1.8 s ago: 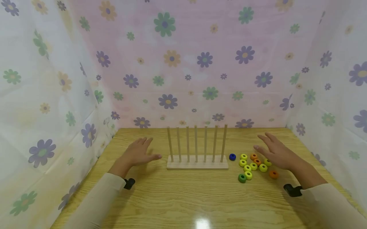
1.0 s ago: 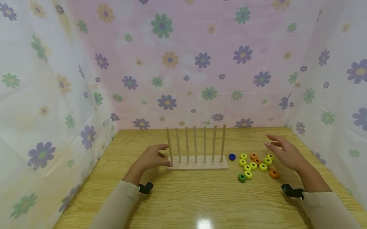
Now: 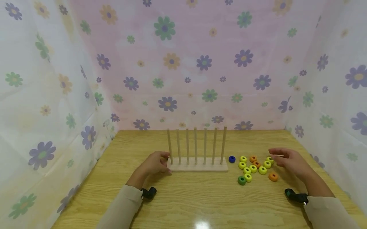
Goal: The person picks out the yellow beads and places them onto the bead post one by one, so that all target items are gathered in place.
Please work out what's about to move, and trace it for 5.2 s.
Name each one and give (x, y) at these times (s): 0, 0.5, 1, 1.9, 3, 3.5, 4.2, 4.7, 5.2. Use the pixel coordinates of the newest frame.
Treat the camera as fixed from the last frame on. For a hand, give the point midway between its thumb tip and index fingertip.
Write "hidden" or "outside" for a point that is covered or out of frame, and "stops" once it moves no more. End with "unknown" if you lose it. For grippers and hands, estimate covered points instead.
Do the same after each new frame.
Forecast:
yellow bead: (270, 160) (270, 160) (270, 160) (271, 159) (265, 149) (261, 143) (254, 135) (249, 131) (243, 127)
right hand: (274, 154) (273, 158) (272, 160) (274, 160) (267, 148) (263, 143) (257, 136) (252, 131) (246, 128)

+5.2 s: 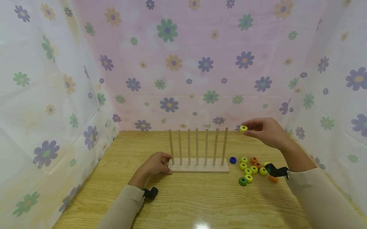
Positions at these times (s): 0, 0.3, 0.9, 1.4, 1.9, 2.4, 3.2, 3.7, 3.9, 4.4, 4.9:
yellow bead: (244, 128) (239, 128) (234, 126) (230, 123) (227, 122) (221, 123) (209, 123) (203, 124) (200, 123) (193, 124) (187, 125)
right hand: (247, 129) (242, 128) (237, 127) (233, 125) (230, 122) (224, 123) (212, 125) (205, 125) (202, 125) (195, 125) (189, 125)

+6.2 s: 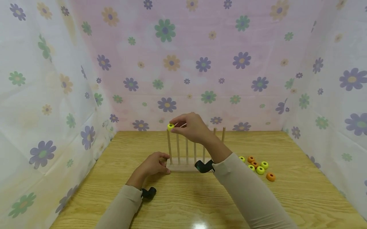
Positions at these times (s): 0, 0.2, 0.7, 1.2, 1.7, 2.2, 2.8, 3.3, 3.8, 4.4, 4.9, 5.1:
yellow bead: (171, 127) (170, 127) (169, 127) (168, 128) (168, 129) (168, 129) (166, 126) (171, 163) stops
right hand: (173, 128) (172, 128) (171, 129) (170, 130) (170, 130) (170, 131) (169, 126) (170, 127) (171, 126) (175, 125) (183, 128) (188, 130)

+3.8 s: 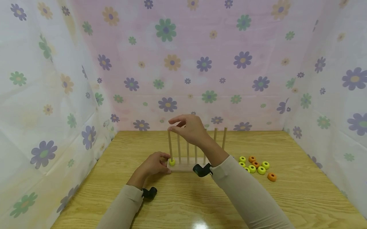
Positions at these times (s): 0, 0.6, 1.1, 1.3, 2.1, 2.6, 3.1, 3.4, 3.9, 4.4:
right hand: (171, 126) (176, 124) (184, 128) (188, 130) (204, 138) (219, 141) (231, 142) (236, 144) (244, 149) (247, 154)

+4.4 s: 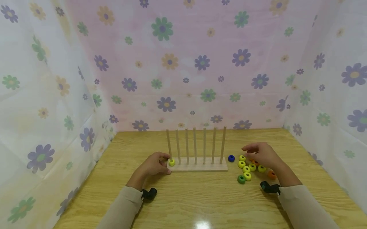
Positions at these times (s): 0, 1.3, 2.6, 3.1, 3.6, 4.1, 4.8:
yellow bead: (243, 158) (242, 158) (243, 156) (244, 154) (243, 151) (242, 148) (239, 142)
right hand: (248, 152) (246, 157) (246, 156) (248, 152) (247, 151) (245, 148) (243, 142)

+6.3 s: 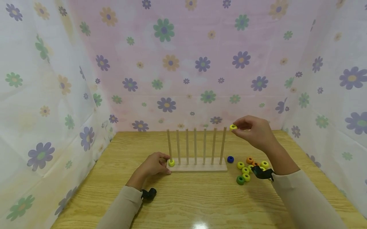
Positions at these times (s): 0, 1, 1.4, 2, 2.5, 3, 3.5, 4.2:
yellow bead: (233, 127) (225, 121) (218, 123) (208, 123) (202, 124) (195, 125) (189, 125) (181, 127)
right hand: (237, 129) (229, 124) (222, 124) (212, 125) (205, 126) (199, 127) (192, 127) (186, 129)

